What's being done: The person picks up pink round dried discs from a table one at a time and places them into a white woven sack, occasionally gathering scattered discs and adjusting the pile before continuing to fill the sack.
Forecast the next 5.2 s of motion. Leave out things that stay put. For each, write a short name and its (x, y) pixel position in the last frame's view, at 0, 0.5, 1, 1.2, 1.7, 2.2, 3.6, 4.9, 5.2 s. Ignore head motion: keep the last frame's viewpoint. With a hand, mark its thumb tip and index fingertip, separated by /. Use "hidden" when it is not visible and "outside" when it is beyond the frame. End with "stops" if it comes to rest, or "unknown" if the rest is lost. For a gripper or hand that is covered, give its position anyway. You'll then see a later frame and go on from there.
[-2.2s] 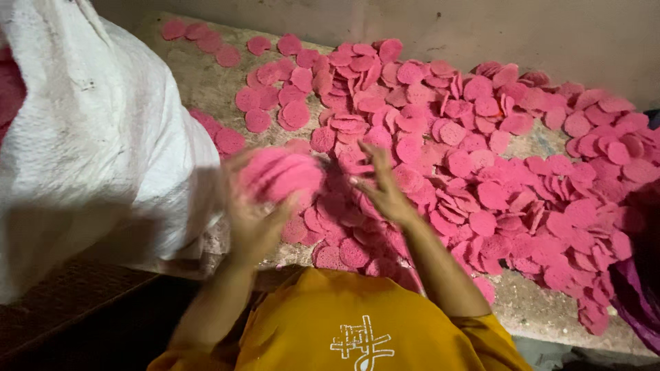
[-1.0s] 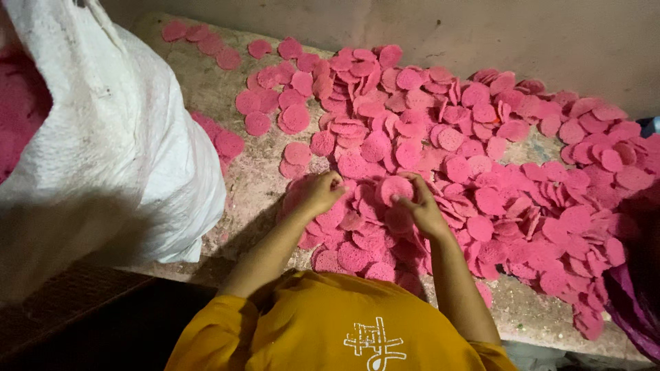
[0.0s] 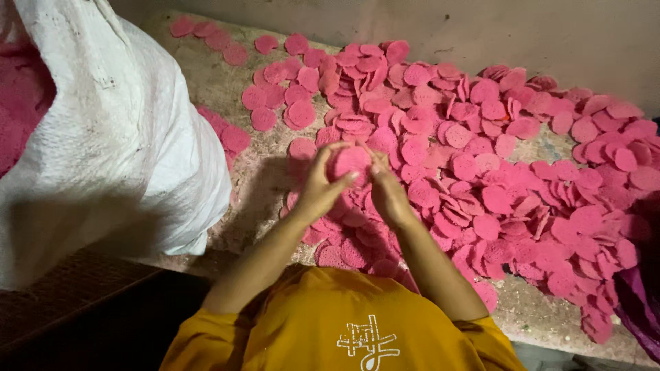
handful of pink discs: hidden hidden (332, 207) (337, 201) (363, 181) outside hidden hidden hidden
pink round disc: hidden hidden hidden hidden hidden (292, 227) (285, 209) hidden hidden
left hand: (357, 174)/(346, 148) (75, 198)/outside (313, 197)/(303, 163) (312, 197)/(306, 173) (299, 170)/(314, 174) (3, 334)/outside (283, 208)/(276, 202) (94, 239)/outside (322, 226)/(318, 200)
right hand: (372, 170)/(365, 146) (377, 219)/(357, 186) (335, 212)/(332, 196) (337, 203)/(336, 189) (362, 174)/(363, 167) (324, 227)/(324, 182) (386, 176)/(387, 158) (363, 197)/(356, 185) (364, 205)/(354, 187)

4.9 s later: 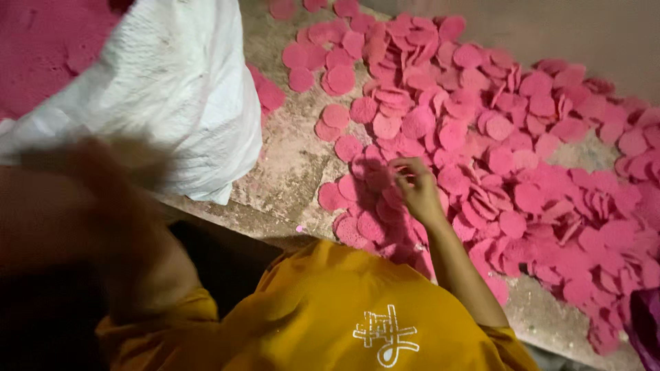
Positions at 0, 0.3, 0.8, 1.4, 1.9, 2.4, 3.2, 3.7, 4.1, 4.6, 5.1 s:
white woven sack: (144, 93) (144, 93) (144, 93) (144, 93) (144, 93) (144, 93) (144, 93) (144, 93) (144, 93) (122, 26) outside
handful of pink discs: (332, 196) (341, 195) (348, 202) (335, 206) (326, 204) (340, 200) (369, 177) (358, 180) outside hidden hidden
pink round disc: hidden hidden (391, 197) (599, 355) hidden hidden hidden hidden hidden hidden hidden
left hand: (155, 171)/(60, 185) (349, 201)/(350, 174) (343, 219)/(345, 192) (334, 215)/(347, 198) (334, 210)/(335, 190) (343, 203)/(346, 181) (360, 171)/(364, 155) (364, 191)/(358, 160) outside outside outside
right hand: (394, 179)/(389, 165) (391, 187)/(384, 167) (411, 197)/(412, 186) (595, 354)/(612, 360) (544, 279)/(585, 297) (512, 234)/(526, 220) (430, 170)/(432, 182) (380, 182)/(379, 173) (323, 85)/(323, 52) outside outside

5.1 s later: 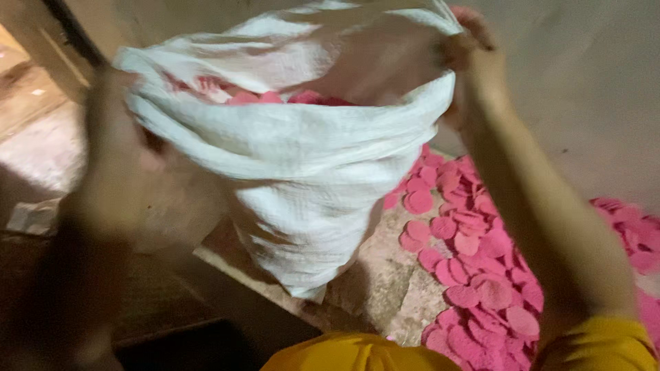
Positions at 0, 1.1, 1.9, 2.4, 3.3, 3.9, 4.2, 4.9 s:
white woven sack: (299, 144) (308, 157) (336, 189) stops
handful of pink discs: hidden hidden hidden (529, 307) (462, 300) (310, 147) hidden hidden
left hand: (135, 72)/(151, 50) (314, 251)/(351, 214) (418, 305)/(421, 283) (434, 283)/(429, 255) (444, 290)/(437, 279) (327, 198)/(303, 178) (462, 279)/(468, 265) (460, 260)/(467, 253)
right hand: (439, 43)/(442, 20) (384, 117)/(362, 71) (474, 315)/(489, 281) (530, 309)/(538, 291) (481, 303)/(480, 283) (532, 313)/(534, 294) (545, 305)/(552, 286) (499, 255)/(513, 242)

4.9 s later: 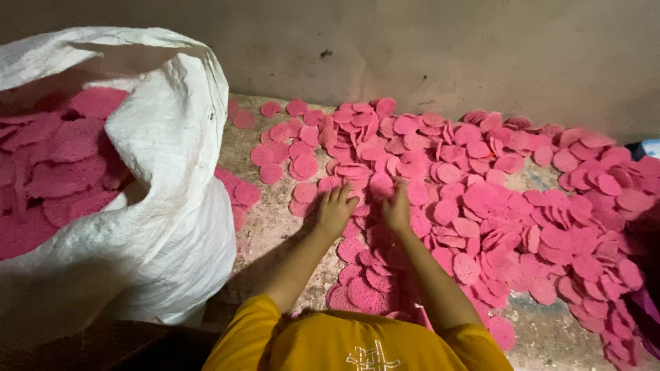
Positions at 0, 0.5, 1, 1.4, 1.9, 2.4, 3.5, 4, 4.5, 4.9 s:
handful of pink discs: (382, 187) (355, 208) outside hidden hidden hidden hidden hidden hidden hidden
handful of pink discs: hidden hidden hidden hidden (388, 197) (387, 195) outside hidden hidden hidden
handful of pink discs: hidden hidden hidden hidden hidden hidden hidden (349, 194) (339, 170) (321, 209)
left hand: (353, 204)/(358, 194) (353, 210)/(336, 195) (50, 219)/outside (320, 219)/(316, 200) (355, 195)/(349, 159) (355, 166)/(350, 150) (62, 243)/outside (311, 207)/(303, 177) (301, 203)/(297, 182) (319, 211)/(310, 200)
right hand: (381, 190)/(390, 173) (370, 213)/(368, 202) (357, 237)/(362, 202) (369, 217)/(370, 201) (394, 197)/(397, 192) (401, 201)/(401, 190) (409, 205)/(412, 190) (343, 196)/(350, 180) (334, 171)/(343, 165) (336, 198)/(335, 186)

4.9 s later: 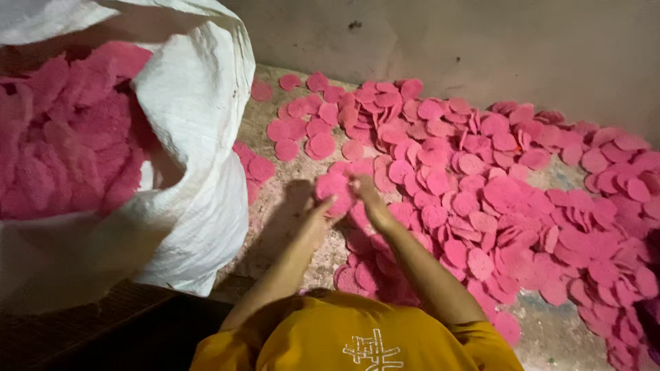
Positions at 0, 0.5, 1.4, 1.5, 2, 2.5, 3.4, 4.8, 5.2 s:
white woven sack: (129, 149) (129, 149) (129, 149) (129, 149) (129, 149) (129, 149) (84, 154) (152, 158) (152, 158)
handful of pink discs: hidden hidden (394, 200) (392, 196) (327, 207) outside hidden hidden hidden
handful of pink discs: hidden hidden hidden hidden hidden hidden hidden (409, 201) (442, 211)
left hand: (335, 194)/(325, 182) (96, 220)/(4, 222) (333, 138)/(316, 126) (334, 141)/(322, 132) (331, 218)/(323, 190) outside (54, 276)/outside (387, 247)/(376, 230) (393, 245)/(391, 212)
right hand: (353, 182)/(352, 169) (346, 189)/(327, 161) (418, 187)/(393, 184) (421, 183)/(395, 178) (369, 197)/(366, 171) (209, 193)/(161, 191) (326, 190)/(327, 158) (410, 203)/(408, 187) (448, 210)/(441, 198)

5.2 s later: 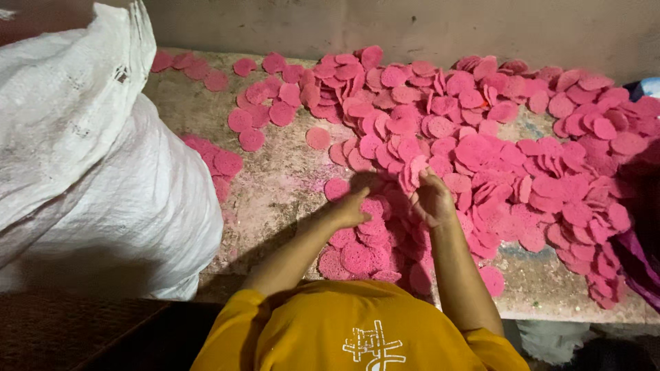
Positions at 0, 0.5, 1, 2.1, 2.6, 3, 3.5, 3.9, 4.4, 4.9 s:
handful of pink discs: (416, 175) (387, 185) (299, 184) hidden hidden hidden hidden hidden hidden hidden
handful of pink discs: hidden hidden hidden (356, 151) (408, 149) (404, 161) (183, 173) hidden hidden hidden
small stack of pink discs: hidden hidden hidden hidden hidden hidden hidden (380, 186) (343, 202) (322, 199)
left hand: (374, 217)/(369, 184) (341, 175)/(340, 173) (303, 190)/(281, 164) (341, 206)/(339, 178) (356, 157)/(349, 136) (360, 153)/(353, 136) (218, 201)/(175, 174) (160, 201)/(78, 178) (344, 199)/(344, 188) (319, 194)/(321, 186)
right hand: (421, 173)/(413, 162) (387, 188)/(392, 169) (342, 186)/(343, 157) (353, 163)/(358, 139) (407, 148)/(412, 134) (417, 157)/(413, 154) (375, 189)/(383, 149) (396, 190)/(395, 172) (367, 173)/(373, 151) (418, 139)/(425, 127)

